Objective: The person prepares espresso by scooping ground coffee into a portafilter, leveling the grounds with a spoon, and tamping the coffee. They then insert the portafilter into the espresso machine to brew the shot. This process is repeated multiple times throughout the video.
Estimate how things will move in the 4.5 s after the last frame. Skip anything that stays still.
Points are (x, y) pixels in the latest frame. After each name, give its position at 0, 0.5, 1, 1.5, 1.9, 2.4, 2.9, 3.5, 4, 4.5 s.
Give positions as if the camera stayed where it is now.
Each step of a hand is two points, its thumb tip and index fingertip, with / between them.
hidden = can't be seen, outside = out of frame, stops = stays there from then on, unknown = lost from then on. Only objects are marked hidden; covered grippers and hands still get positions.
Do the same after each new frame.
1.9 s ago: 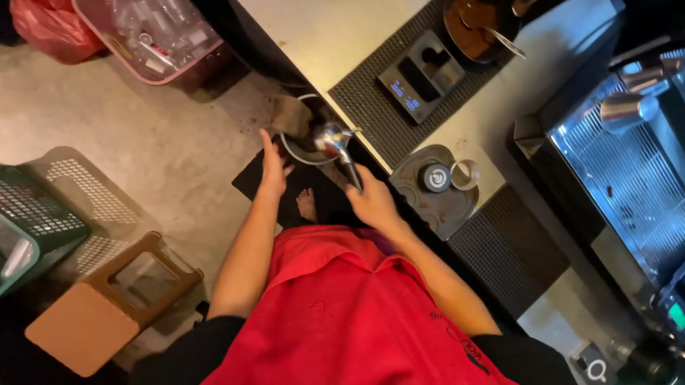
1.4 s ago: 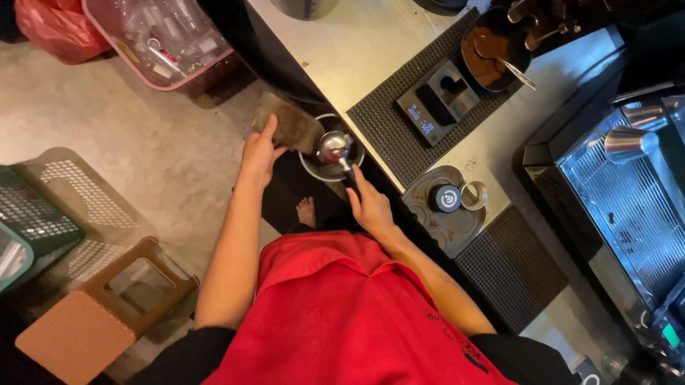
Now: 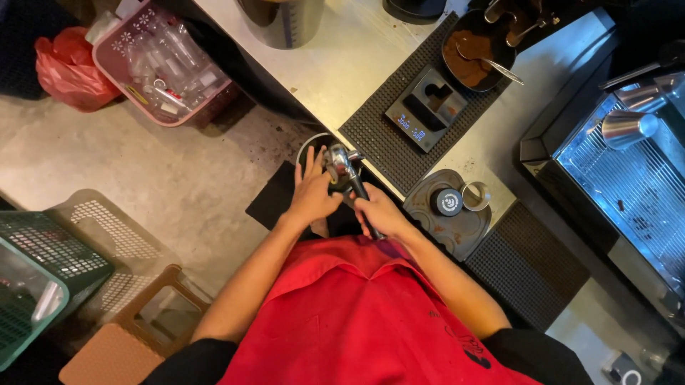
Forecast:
steel portafilter with black handle: (349, 172) (338, 173) (423, 210) (524, 262) (496, 212) (493, 94) (472, 81) stops
brown cleaning cloth: (326, 171) (295, 158) (325, 161) stops
metal dosing ring: (475, 196) (475, 196) (475, 196) (495, 197) (489, 189) (478, 83) (454, 71) stops
metal spoon: (492, 64) (492, 64) (492, 64) (492, 64) (492, 64) (492, 64) (492, 64) (490, 61) (513, 49) (503, 52)
left hand: (338, 196)/(336, 185) (289, 164)/(293, 175) (319, 163)/(319, 144) (497, 212)/(518, 190) (491, 211)/(516, 186) (413, 113)/(446, 53) (416, 103)/(448, 45) (389, 89)/(390, 58) stops
right hand: (355, 207)/(350, 201) (350, 204)/(351, 177) (426, 252)/(413, 238) (504, 279)/(497, 279) (478, 233)/(476, 225) (483, 112)/(486, 113) (444, 130)/(456, 121) (516, 61)/(524, 73) (513, 74)/(515, 59) (516, 63)/(511, 55)

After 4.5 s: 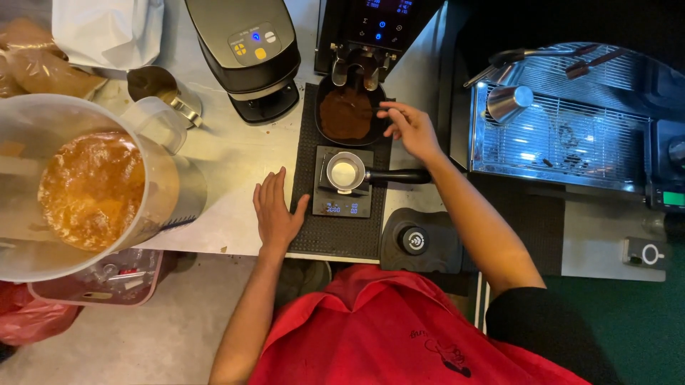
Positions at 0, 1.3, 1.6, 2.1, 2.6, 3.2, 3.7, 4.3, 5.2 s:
metal spoon: (374, 106) (385, 147) (387, 143) (373, 112) (398, 122) (397, 119) (371, 123) (389, 174) (376, 118)
right hand: (391, 111)/(381, 104) (424, 135)/(409, 128) (428, 158)/(414, 150) (396, 110)/(386, 106) (430, 114)/(418, 108) (421, 127)/(409, 120) (397, 120)/(387, 116) (419, 175)/(407, 168) (396, 120)/(423, 89)

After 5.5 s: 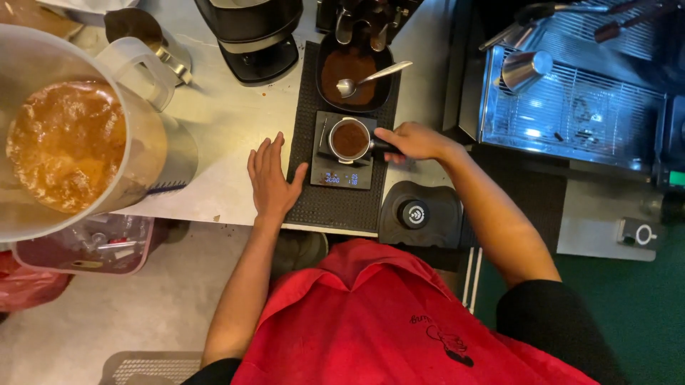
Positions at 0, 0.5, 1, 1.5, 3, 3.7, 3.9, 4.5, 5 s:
steel portafilter with black handle: (369, 143) (459, 245) (450, 265) (447, 265) (449, 267) (454, 270) (426, 256) (276, 64) (270, 57)
metal dosing ring: (350, 139) (443, 221) (454, 252) (445, 212) stops
round black coffee distributor with logo: (413, 214) (413, 214) (413, 214) (416, 207) (439, 249) (417, 223) (409, 214) stops
left hand: (307, 164)/(280, 134) (337, 200)/(335, 182) (453, 275)/(471, 237) (442, 231)/(440, 201) (449, 270)/(446, 267) (459, 258)/(464, 228) (433, 242)/(410, 206) (315, 190)/(283, 159) (315, 192)/(287, 161)
right hand: (376, 130)/(387, 162) (456, 261)/(448, 266) (439, 280)/(429, 291) (440, 278)/(432, 287) (441, 277)/(436, 288) (452, 282)/(452, 295) (419, 259)/(427, 277) (271, 74)/(274, 78) (263, 63)/(271, 67)

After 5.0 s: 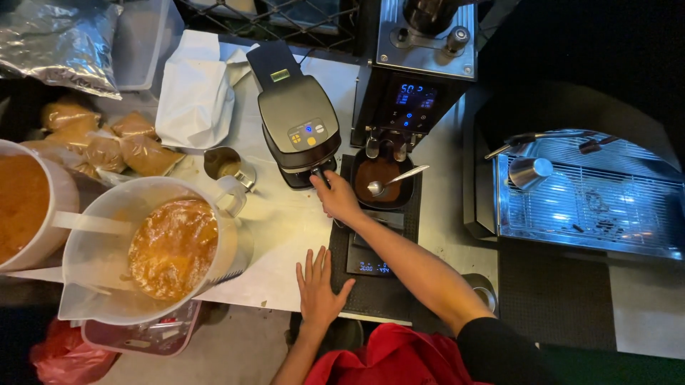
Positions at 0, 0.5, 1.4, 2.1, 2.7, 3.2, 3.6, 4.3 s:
steel portafilter with black handle: (319, 173) (319, 175) (501, 299) (545, 299) (592, 296) (610, 300) (603, 304) (605, 303)
left hand: (353, 278)/(328, 250) (353, 280)/(329, 251) (498, 323)/(497, 319) (552, 317)/(552, 315) (601, 311)/(599, 316) (621, 312)/(616, 321) (615, 316)/(611, 326) (620, 320)/(614, 321)
right hand: (313, 176)/(318, 176) (314, 177)/(326, 169) (513, 334)/(518, 294) (607, 325)/(619, 297) (642, 326)/(640, 311) (659, 321)/(655, 308) (655, 320)/(651, 310) (654, 319)/(649, 310)

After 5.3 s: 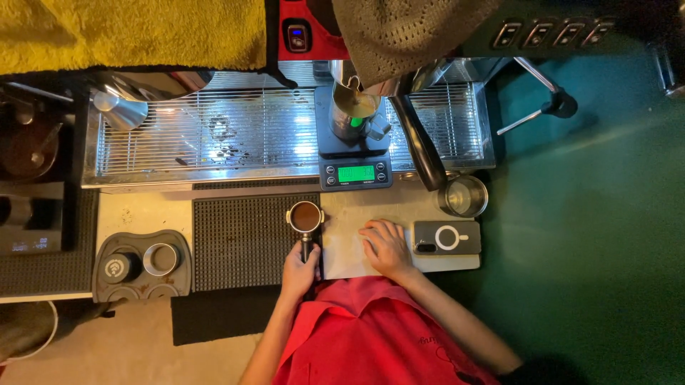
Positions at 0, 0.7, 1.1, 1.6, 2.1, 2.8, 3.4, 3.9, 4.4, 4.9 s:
steel portafilter with black handle: (306, 233) (307, 233) (307, 233) (307, 233) (307, 233) (307, 225) (305, 233) (273, 217) (142, 115) (197, 126)
left hand: (319, 249)/(319, 251) (319, 249)/(319, 250) (318, 248)/(319, 250) (318, 248)/(318, 249) (319, 248)/(319, 248) (318, 238)/(315, 245) (311, 243)/(314, 251) (271, 239)/(281, 224) (228, 242)/(227, 229) (222, 235)/(227, 228)
right hand: (364, 241)/(361, 234) (357, 244)/(357, 224) (357, 244)/(357, 224) (357, 243)/(356, 224) (361, 243)/(358, 227) (531, 141)/(565, 96) (523, 237)/(519, 184) (277, 269)/(279, 234) (114, 134)/(141, 94) (181, 172)/(210, 106)

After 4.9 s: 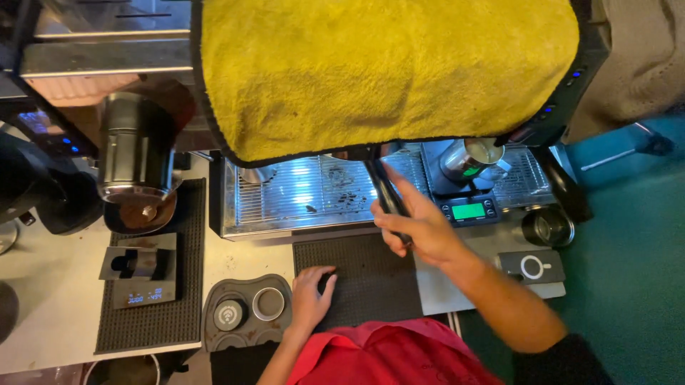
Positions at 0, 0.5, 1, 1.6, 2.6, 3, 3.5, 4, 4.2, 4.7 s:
steel portafilter with black handle: (380, 180) (395, 182) stops
steel portafilter with black handle: (558, 180) (558, 180) (558, 180) (558, 180) (558, 180) (558, 180) (461, 163) (444, 167) (458, 172) (503, 197)
black scale with green display: (462, 194) (462, 194) (462, 190) (391, 203) (341, 207) stops
small steel pitcher: (469, 159) (469, 159) (471, 159) (398, 160) (339, 175) stops
left hand: (334, 277)/(334, 270) (431, 243)/(427, 221) (455, 228)/(428, 191) (379, 242)/(355, 212) (345, 279)/(343, 266) (347, 274)/(345, 265) (375, 274)/(366, 261) (428, 280)/(424, 263) (440, 278)/(435, 251) (433, 280)/(426, 255)
right hand: (378, 219)/(381, 162) (491, 195)/(491, 183) (489, 199)/(490, 178) (426, 216)/(419, 190) (483, 177)/(561, 140) (562, 170)/(572, 160) (459, 158)/(459, 149) (446, 158)/(446, 154) (454, 170)/(456, 160) (491, 214)/(480, 209)

